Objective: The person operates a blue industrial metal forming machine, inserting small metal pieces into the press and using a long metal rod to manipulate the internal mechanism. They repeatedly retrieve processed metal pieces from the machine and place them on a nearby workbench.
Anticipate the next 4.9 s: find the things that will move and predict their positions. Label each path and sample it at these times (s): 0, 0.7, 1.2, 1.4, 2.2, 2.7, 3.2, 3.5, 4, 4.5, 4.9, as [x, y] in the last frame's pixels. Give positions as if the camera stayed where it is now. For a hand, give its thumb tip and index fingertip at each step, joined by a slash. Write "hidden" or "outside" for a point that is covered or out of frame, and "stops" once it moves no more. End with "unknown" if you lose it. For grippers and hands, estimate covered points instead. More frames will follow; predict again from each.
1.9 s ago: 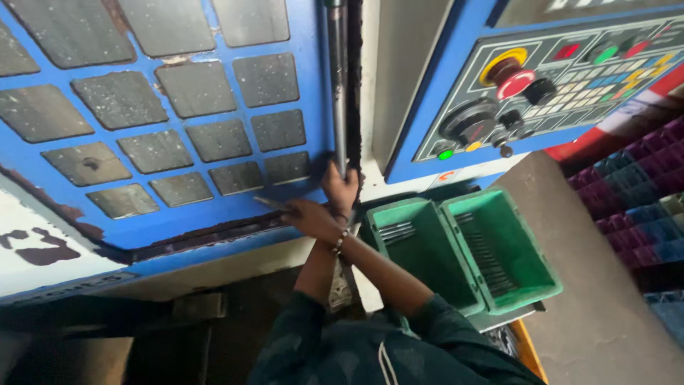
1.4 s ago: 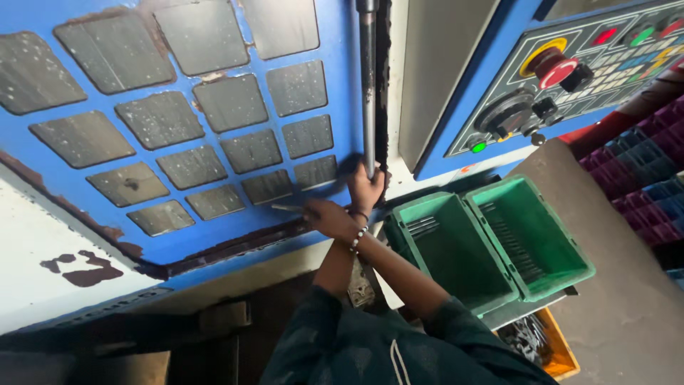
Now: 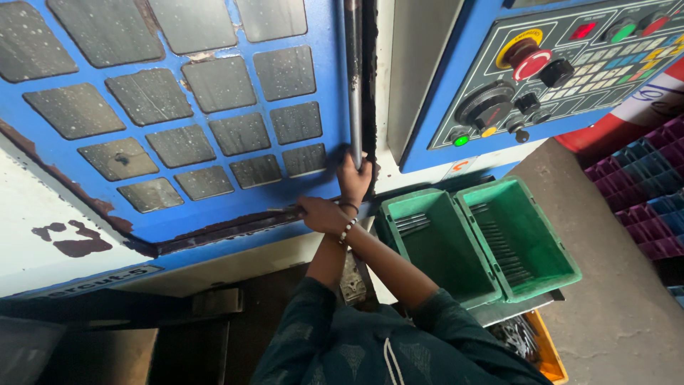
blue sliding machine door with window grid: [198, 112] [200, 115] [201, 115] [201, 116] [203, 118] [201, 118] [200, 119] [210, 141] [219, 165] [222, 175] [218, 176]
small steel rod: [286, 211] [286, 201] [286, 202] [286, 204] [285, 211] [286, 215] [291, 234] [296, 238] [285, 233] [278, 235] [278, 238]
left hand: [366, 159]/[363, 154] [365, 160]/[362, 153] [365, 160]/[362, 153] [365, 160]/[362, 153] [366, 159]/[361, 154] [365, 159]/[360, 153] [363, 157]/[351, 148] [366, 158]/[350, 147] [369, 157]/[357, 147] [372, 163]/[369, 155] [371, 163]/[367, 159]
right hand: [302, 214]/[301, 206] [303, 211]/[302, 199] [301, 212]/[302, 201] [301, 212]/[302, 202] [301, 216]/[300, 204] [301, 218]/[302, 211] [306, 233]/[302, 227] [308, 236]/[305, 228] [297, 236]/[297, 227] [288, 237]/[288, 233] [291, 236]/[290, 230]

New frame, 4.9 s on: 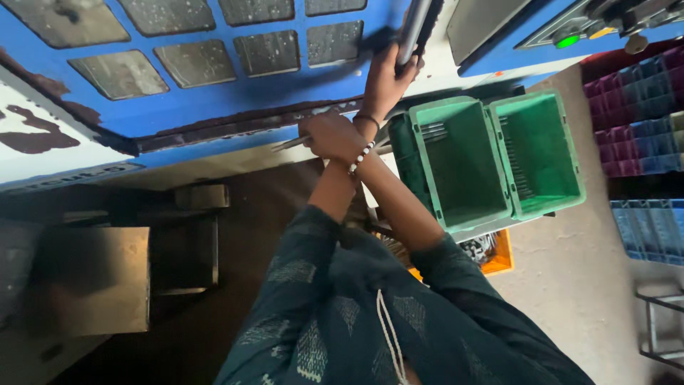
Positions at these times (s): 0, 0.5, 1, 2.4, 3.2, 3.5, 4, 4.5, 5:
blue sliding machine door with window grid: [214, 56] [214, 40] [237, 86] [220, 18] [206, 37] [207, 42] [214, 50] stops
small steel rod: [292, 143] [310, 144] [318, 152] [305, 139] [310, 137] [311, 136] [315, 142] [317, 146] [319, 147]
left hand: [417, 59]/[412, 52] [408, 57]/[403, 44] [405, 57]/[394, 45] [406, 59]/[397, 38] [407, 57]/[390, 37] [405, 52]/[384, 32] [406, 53]/[393, 42] [404, 53]/[391, 43] [400, 53]/[380, 35]
right hand: [308, 142]/[305, 135] [311, 147]/[312, 134] [326, 140]/[322, 137] [303, 149]/[302, 141] [306, 146]/[306, 140] [309, 144]/[310, 140] [313, 150]/[315, 145] [315, 157]/[318, 149] [317, 157]/[320, 150]

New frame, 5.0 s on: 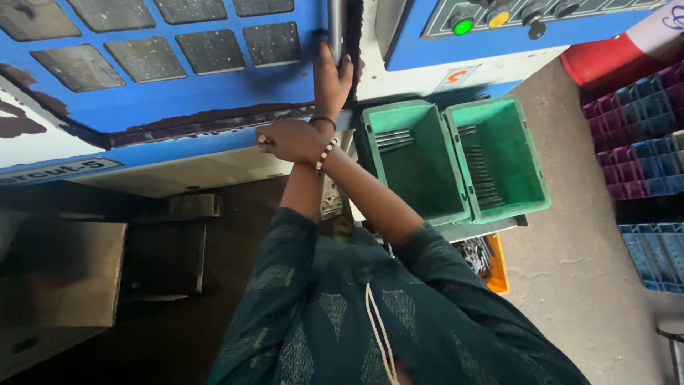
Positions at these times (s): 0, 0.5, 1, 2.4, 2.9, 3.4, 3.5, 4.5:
blue sliding machine door with window grid: [171, 53] [170, 51] [170, 50] [165, 48] [171, 55] [205, 87] [211, 86] [205, 84]

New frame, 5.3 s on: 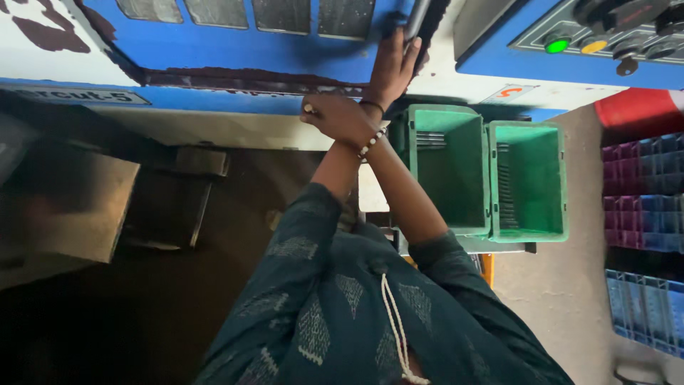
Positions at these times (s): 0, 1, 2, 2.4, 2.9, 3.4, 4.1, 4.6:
blue sliding machine door with window grid: [246, 34] [237, 34] [225, 36] outside outside outside outside outside
small steel rod: [310, 109] [278, 74] hidden hidden hidden hidden hidden [226, 105]
left hand: [419, 42]/[407, 29] [415, 66]/[410, 35] [367, 64]/[357, 36] [361, 68]/[357, 38] [358, 68]/[356, 47] [357, 64]/[353, 34] [365, 56]/[354, 31] [357, 52]/[347, 24]
right hand: [302, 118]/[307, 110] [268, 78]/[280, 77] [253, 126]/[238, 117] [254, 128]/[244, 114] [257, 137]/[241, 124] [247, 128]/[237, 115] [240, 120]/[235, 112] [232, 115]/[226, 102]

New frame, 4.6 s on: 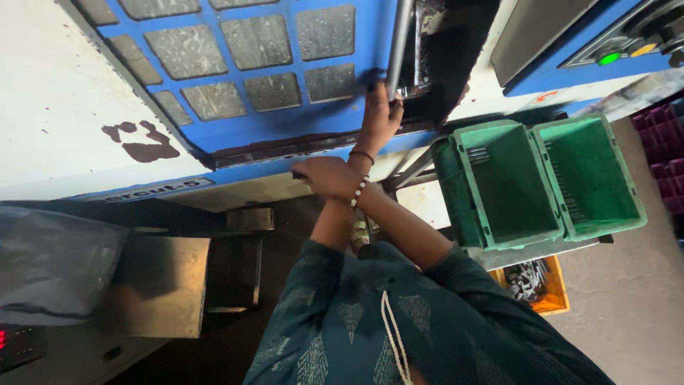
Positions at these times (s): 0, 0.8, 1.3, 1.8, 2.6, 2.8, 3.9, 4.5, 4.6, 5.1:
blue sliding machine door with window grid: [251, 66] [243, 57] [248, 64] [254, 71] [250, 71] [242, 72] [217, 62] [222, 66] [222, 66] [235, 74]
small steel rod: [296, 174] [301, 172] [305, 171] [299, 168] [278, 183] [267, 196] [263, 204] [268, 213] [270, 214] [286, 208]
left hand: [400, 101]/[387, 81] [396, 99]/[380, 82] [393, 87]/[371, 60] [395, 90]/[370, 58] [368, 91]/[354, 79] [348, 97]/[330, 82] [326, 106]/[309, 100] [322, 102]/[312, 100] [321, 101]/[312, 97] [335, 100]/[323, 96]
right hand: [303, 182]/[295, 172] [301, 190]/[294, 184] [308, 177]/[306, 169] [306, 176]/[298, 166] [289, 187]/[277, 179] [274, 201]/[263, 191] [271, 203]/[264, 201] [276, 212]/[266, 209] [279, 213]/[269, 210] [296, 208]/[289, 205]

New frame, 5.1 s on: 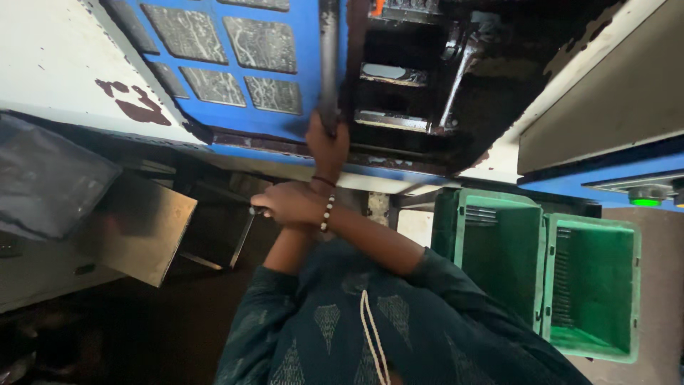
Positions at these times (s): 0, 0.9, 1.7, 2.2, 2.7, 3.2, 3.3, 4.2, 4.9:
blue sliding machine door with window grid: [240, 62] [251, 57] [250, 51] [251, 43] [254, 42] [252, 41] [252, 40] [255, 55] [252, 52]
small steel rod: [256, 211] [273, 200] [271, 201] [274, 194] [272, 194] stops
left hand: [341, 119]/[330, 110] [387, 129]/[376, 119] [385, 131]/[372, 119] [382, 130]/[372, 123] stops
right hand: [267, 215]/[261, 208] [284, 206]/[271, 195] [281, 205]/[272, 197] [284, 200]/[279, 191] [281, 199]/[273, 189] [285, 198]/[276, 188] [283, 200]/[277, 190] [284, 202]/[277, 194] [279, 203]/[270, 192]

